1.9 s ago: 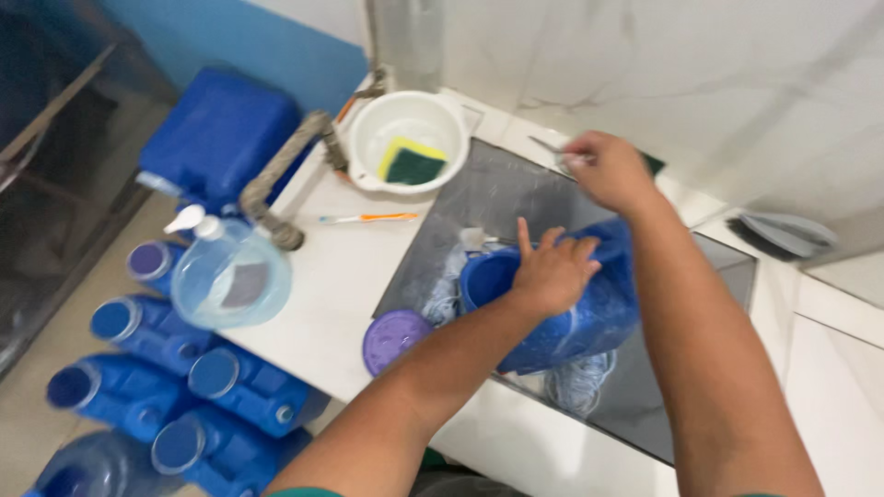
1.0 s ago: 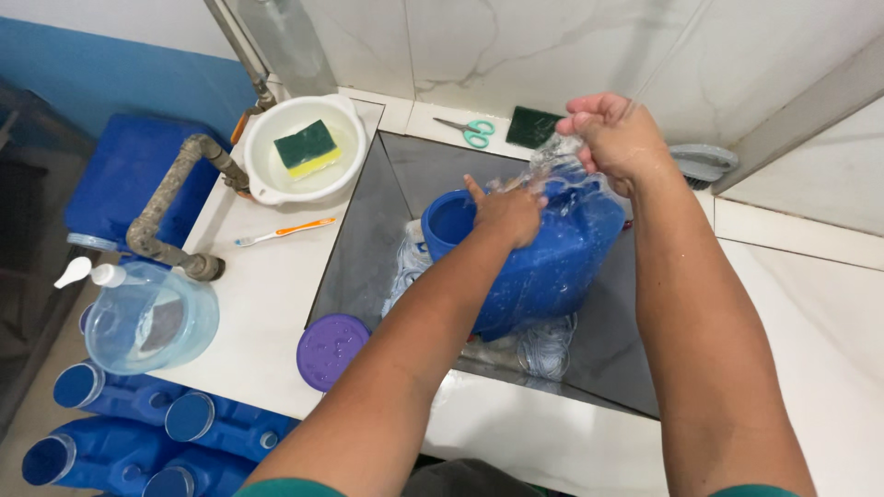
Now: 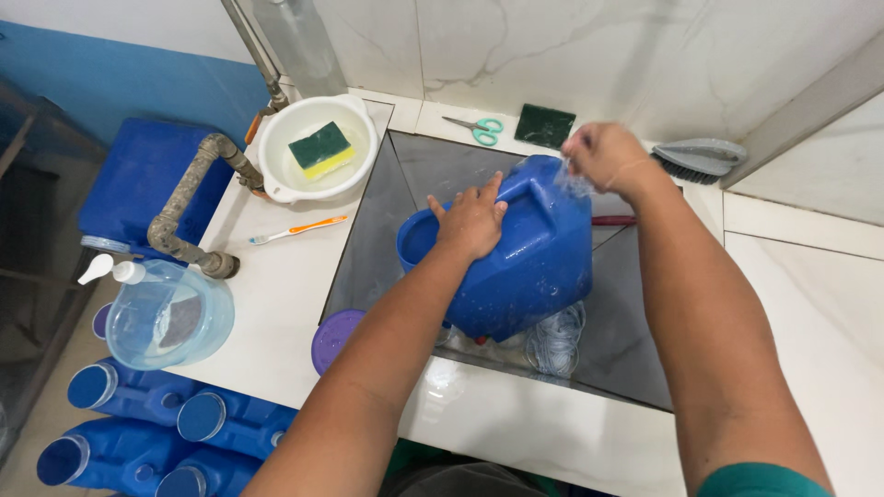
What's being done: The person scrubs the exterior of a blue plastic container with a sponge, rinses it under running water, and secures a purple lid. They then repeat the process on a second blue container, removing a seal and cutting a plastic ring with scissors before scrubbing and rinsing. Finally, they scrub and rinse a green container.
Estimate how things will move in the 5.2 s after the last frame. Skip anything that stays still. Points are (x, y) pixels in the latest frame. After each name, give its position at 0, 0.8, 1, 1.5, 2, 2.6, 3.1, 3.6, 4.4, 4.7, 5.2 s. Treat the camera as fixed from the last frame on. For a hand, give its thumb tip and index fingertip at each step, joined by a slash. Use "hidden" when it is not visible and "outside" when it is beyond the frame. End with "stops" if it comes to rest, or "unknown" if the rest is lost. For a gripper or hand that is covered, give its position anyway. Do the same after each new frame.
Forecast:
blue jerrycan with wide mouth: (508, 253) (495, 253) (530, 275) (519, 254) (512, 254) (547, 257) (536, 260) (493, 240) (534, 262) (534, 258) (521, 265)
small blue screw cap: hidden (604, 154) (594, 167) (590, 167) (592, 183) (601, 168) (601, 164) (626, 142) (594, 159) (617, 128) hidden
left hand: (503, 205)/(497, 175) (477, 203)/(441, 184) (559, 263)/(541, 212) (524, 237)/(502, 182) (507, 237)/(501, 184) (550, 254)/(557, 210) (559, 219)/(561, 187) (511, 190)/(473, 173) (538, 243)/(559, 222) (538, 241)/(558, 216) (514, 229)/(498, 210)
right hand: (575, 147)/(579, 158) (588, 144)/(584, 133) (581, 148)/(575, 138) (579, 147)/(574, 139) (578, 168)/(574, 163) (591, 153)/(586, 143) (588, 138)/(586, 133) (610, 117)/(610, 109) (572, 131)/(569, 125) (605, 93)/(603, 85) (531, 240)/(531, 215)

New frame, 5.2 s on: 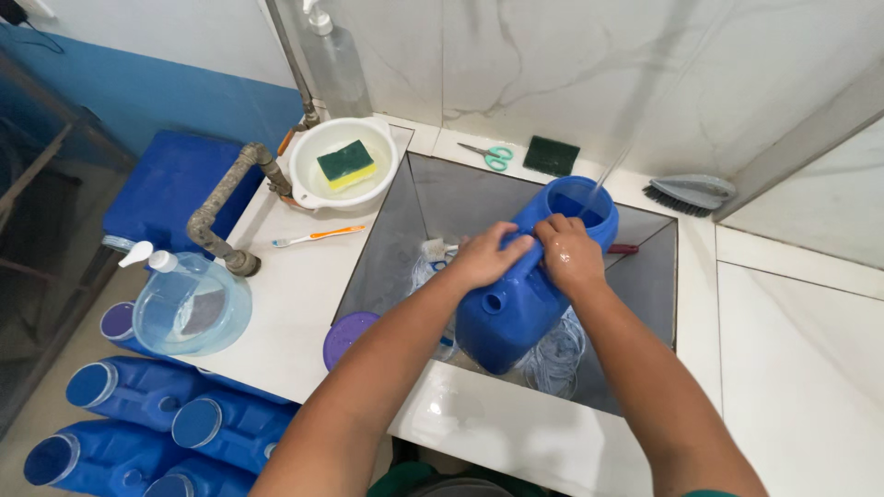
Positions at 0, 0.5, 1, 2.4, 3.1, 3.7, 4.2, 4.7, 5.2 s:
blue jerrycan with wide mouth: (528, 279) (562, 163) (507, 221) (522, 267) (549, 271) (522, 261) (511, 260) stops
small blue screw cap: hidden hidden hidden hidden (594, 164) (601, 164) (573, 204) hidden hidden
left hand: (523, 245)/(507, 229) (314, 200)/(384, 211) (328, 215)/(368, 228) (543, 271)/(527, 236) (597, 249)/(581, 234) (548, 225)/(536, 214) (534, 230)/(526, 215) (531, 235)/(521, 219) (541, 236)/(530, 220)
right hand: (537, 256)/(539, 233) outside (632, 183)/(629, 189) (586, 171)/(586, 171) (584, 152)/(591, 137) (583, 175)/(587, 164) (571, 218)/(566, 201) (558, 206)/(581, 216) (561, 205)/(587, 217)

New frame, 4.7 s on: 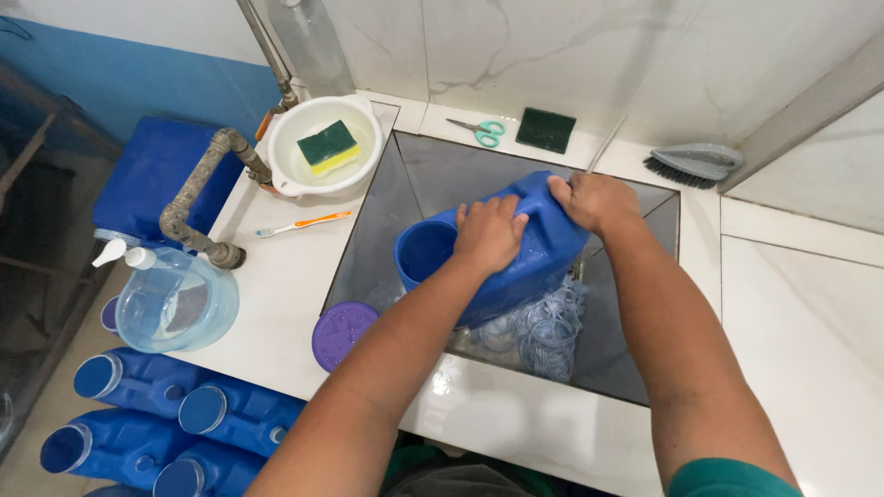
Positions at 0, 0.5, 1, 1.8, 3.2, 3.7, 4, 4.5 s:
blue jerrycan with wide mouth: (500, 251) (505, 246) (522, 262) (545, 184) (538, 232) (531, 243) (511, 234) (600, 248)
left hand: (524, 217)/(513, 199) (535, 217)/(523, 200) (556, 271)/(557, 238) (403, 197)/(413, 203) (546, 263)/(535, 150) (544, 264)/(539, 157) (503, 243)/(475, 138) (537, 260)/(503, 144)
right hand: (554, 182)/(580, 191) (557, 181)/(586, 191) (585, 122)/(580, 112) (571, 113)/(634, 84) (658, 78)/(646, 69) (607, 105)/(600, 105) (672, 134)/(665, 135) (723, 330)/(665, 349)

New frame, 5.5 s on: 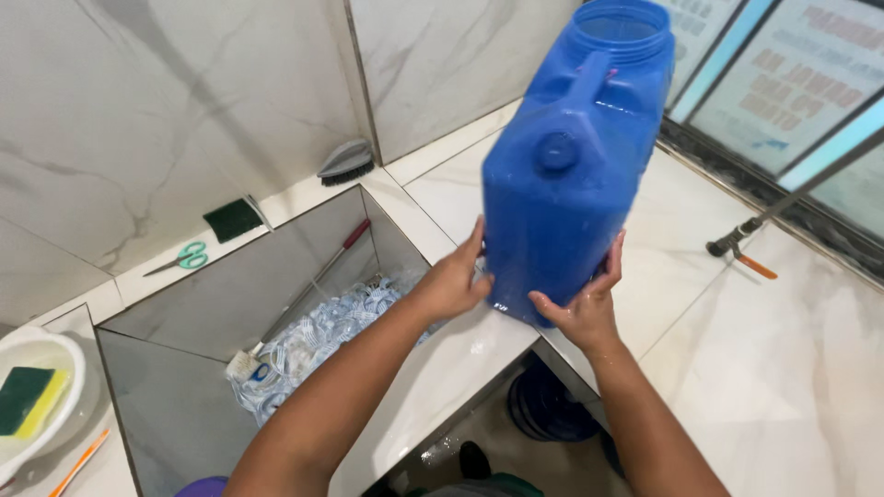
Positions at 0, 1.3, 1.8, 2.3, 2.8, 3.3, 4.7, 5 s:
blue jerrycan with wide mouth: (573, 166) (556, 155) (556, 155) (556, 155) (574, 143) (572, 149) (595, 171) (558, 182)
small blue screw cap: (557, 152) hidden (549, 139) (549, 139) (575, 134) (575, 145) hidden (653, 34)
purple round lid: (203, 489) (249, 145) (368, 208) (612, 34) (614, 31) (620, 13) (617, 153) (536, 152)
left hand: (494, 285)/(484, 210) (241, 153)/(226, 123) (375, 225)/(381, 186) (464, 267)/(455, 188) (510, 269)/(481, 182) (483, 184)/(461, 150) (546, 338)/(549, 270) (535, 350)/(550, 311)
right hand: (529, 294)/(621, 241) (482, 369)/(476, 356) (402, 229)/(385, 164) (627, 15)/(642, 17) (570, 11)/(592, 10) (536, 295)/(608, 242) (650, 229)/(635, 211) (546, 330)/(611, 247)

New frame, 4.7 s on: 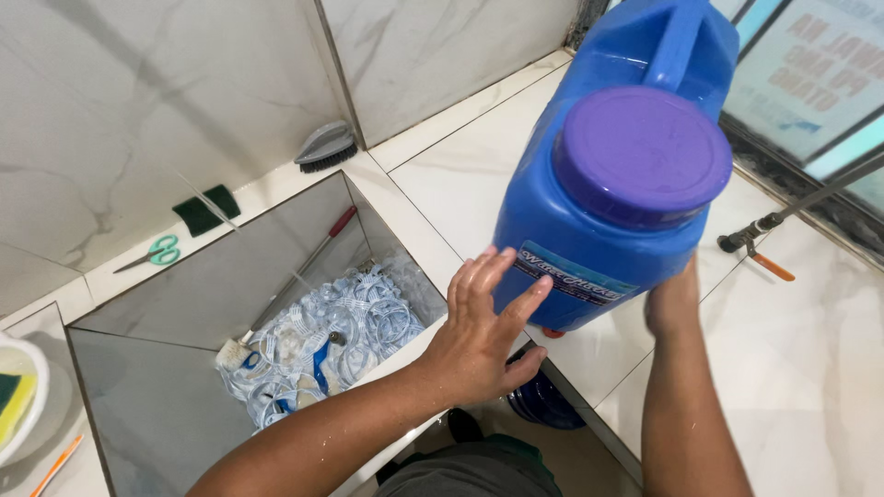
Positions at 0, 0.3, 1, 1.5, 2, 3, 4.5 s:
blue jerrycan with wide mouth: (615, 173) (572, 181) (540, 38) hidden hidden hidden hidden
purple round lid: (642, 155) (539, 153) hidden hidden hidden hidden hidden
left hand: (544, 351)/(552, 283) (532, 357)/(551, 323) (436, 448)/(433, 404) outside outside outside outside
right hand: (671, 234)/(655, 210) (546, 339)/(625, 253) (545, 88)/(571, 63) (272, 394)/(261, 392) outside outside outside

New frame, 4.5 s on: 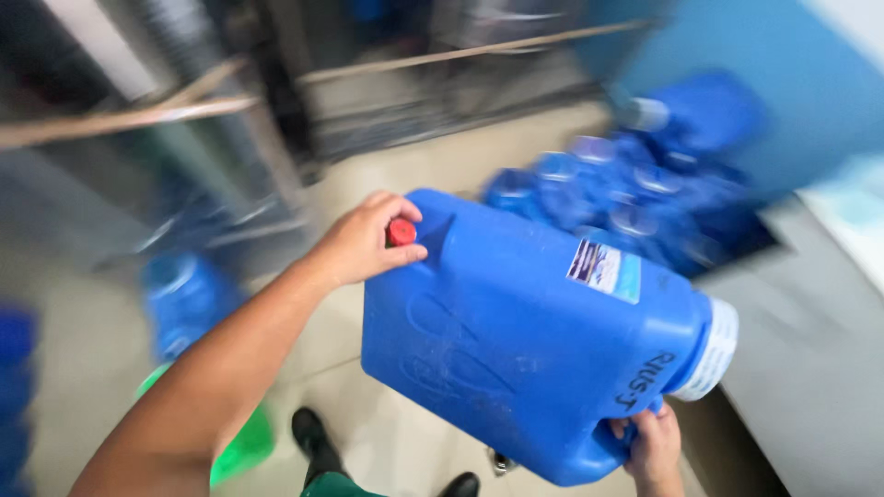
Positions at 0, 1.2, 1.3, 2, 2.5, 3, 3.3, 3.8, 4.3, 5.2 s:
blue jerrycan with sealed lid and red tap: (532, 335) outside outside outside outside outside (872, 322) (866, 326) outside outside
left hand: (418, 256)/(412, 219) outside outside outside outside outside outside outside outside outside
right hand: (632, 404)/(625, 410) outside outside outside outside outside outside outside outside outside

